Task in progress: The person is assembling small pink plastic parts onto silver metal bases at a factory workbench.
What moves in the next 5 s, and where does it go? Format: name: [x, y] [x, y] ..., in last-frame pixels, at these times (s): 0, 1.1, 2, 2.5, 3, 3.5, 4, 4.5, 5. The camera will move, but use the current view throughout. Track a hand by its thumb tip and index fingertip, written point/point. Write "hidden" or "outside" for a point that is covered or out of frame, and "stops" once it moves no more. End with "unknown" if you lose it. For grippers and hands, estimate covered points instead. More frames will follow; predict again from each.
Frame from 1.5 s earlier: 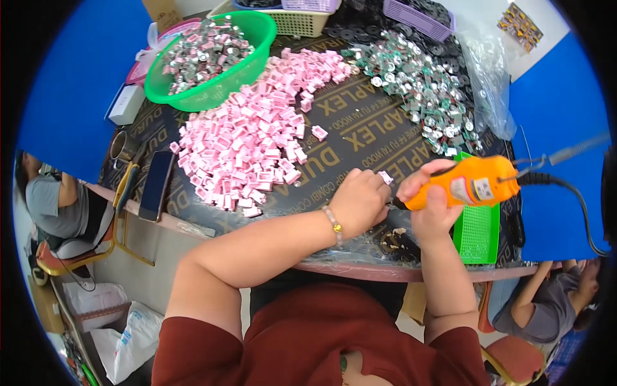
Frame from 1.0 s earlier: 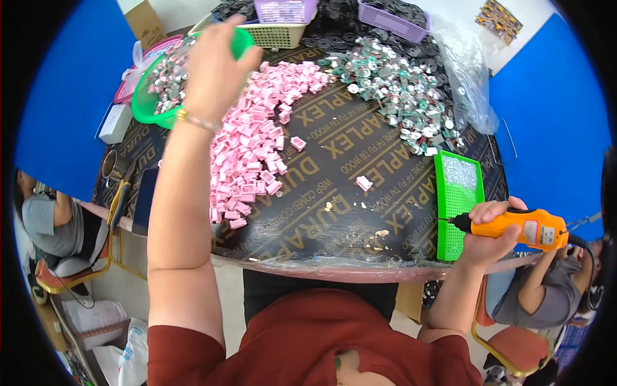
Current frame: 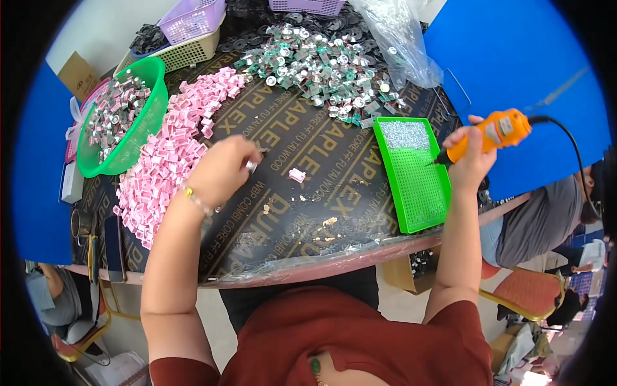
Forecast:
orange electric screwdriver: [485, 137] [495, 144] [407, 148] [407, 149] [403, 147] [402, 148] [390, 147] [387, 148] [382, 147]
silver metal base: [254, 163] [262, 168] [269, 157] [306, 180] [304, 183] [304, 184] [307, 187] stops
left hand: [245, 165]/[255, 160] [266, 174]/[259, 160] [266, 167]/[263, 153] [296, 185]/[308, 173] [294, 188]/[308, 178] [302, 190]/[304, 178] [303, 193]/[305, 183] [305, 196]/[307, 184] [307, 199]/[307, 186]
right hand: [473, 128]/[471, 119] [488, 135]/[480, 118] [397, 148]/[383, 118] [400, 153]/[384, 120] [389, 150]/[380, 119] [386, 151]/[376, 121] [363, 152]/[361, 121] [360, 150]/[360, 122] [356, 152]/[350, 124]

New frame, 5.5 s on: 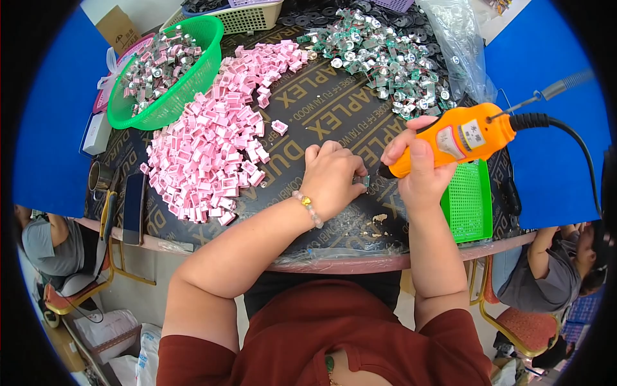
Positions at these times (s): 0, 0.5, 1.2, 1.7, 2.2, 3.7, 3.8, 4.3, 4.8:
orange electric screwdriver: [448, 142] [443, 134] [516, 136] [516, 139] [519, 182] [459, 168] [465, 173] [464, 175] [453, 165]
right hand: [416, 139]/[413, 122] [400, 135]/[403, 120] [503, 125]/[502, 125] [504, 128]/[503, 127] [508, 183]/[495, 144] [446, 173]/[435, 134] [454, 179]/[440, 137] [456, 187]/[439, 143] [434, 175]/[424, 137]

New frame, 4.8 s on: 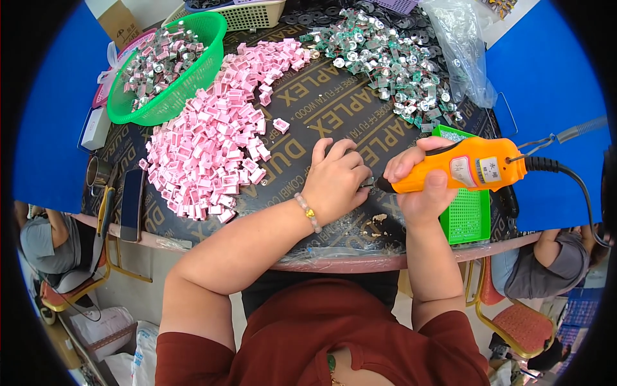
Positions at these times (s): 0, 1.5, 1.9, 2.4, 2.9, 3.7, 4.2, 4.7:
orange electric screwdriver: [455, 167] [515, 171] [541, 208] stops
bunch of pink plastic parts: [283, 56] [283, 56] [283, 56] [277, 60] [280, 104] [243, 135] stops
small pink plastic part: hidden hidden hidden hidden hidden hidden [350, 145] [335, 154]
left hand: [363, 190]/[366, 179] [327, 121]/[317, 81] [356, 169]/[359, 154] [363, 177]/[363, 171] [363, 181]/[359, 175] [325, 139]/[325, 134] [331, 153]/[332, 145] [333, 156]/[334, 150]
right hand: [437, 176]/[427, 138] [503, 168]/[540, 154] [363, 91]/[372, 49] [276, 44]/[287, 31] [284, 79]/[290, 69] [335, 140]/[333, 126] [350, 137]/[351, 127] [353, 129]/[345, 121]

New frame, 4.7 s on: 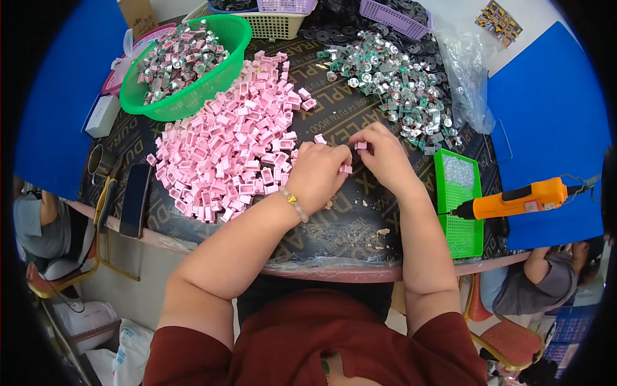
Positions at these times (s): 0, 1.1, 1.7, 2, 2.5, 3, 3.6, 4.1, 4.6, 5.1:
small pink plastic part: [361, 146] [361, 147] [346, 164] [346, 164] [346, 166] [352, 165] [353, 163] hidden hidden hidden
small pink plastic part: hidden hidden [344, 144] [350, 140] [351, 148] [353, 155] [354, 158] [359, 153] [364, 149] [364, 149]
small pink plastic part: hidden hidden hidden hidden [332, 169] [333, 171] [339, 167] [342, 164] [344, 160] [346, 157]
left hand: [343, 172]/[344, 166] [320, 152]/[327, 142] [340, 149]/[335, 121] [330, 155]/[333, 141] [324, 170]/[322, 165] [330, 170]/[328, 165] [338, 165]/[335, 162] [306, 143]/[309, 135] [312, 148]/[312, 142] [325, 145]/[331, 138]
right hand: [362, 148]/[355, 139] [361, 153]/[358, 148] [352, 153]/[349, 140] [353, 147]/[350, 135] [349, 179]/[341, 158] [359, 156]/[357, 148] [354, 175]/[352, 154] [338, 171]/[334, 155] [322, 175]/[321, 164] [352, 144]/[344, 136]

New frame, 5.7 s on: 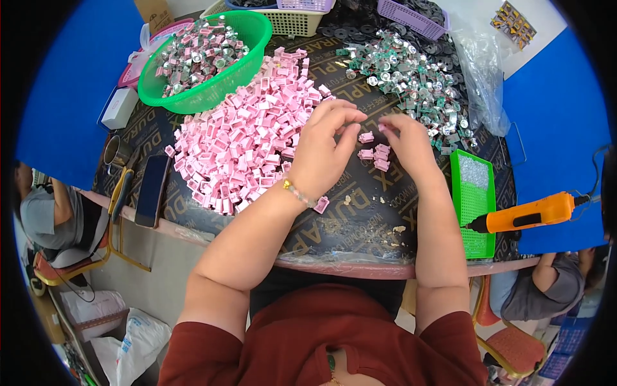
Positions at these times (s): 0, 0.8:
small pink plastic part: [382, 127] [354, 192]
small pink plastic part: [321, 205] [260, 216]
left hand: [354, 129]/[358, 119] [262, 229]/[258, 214]
right hand: [382, 129]/[381, 121] [356, 197]/[351, 190]

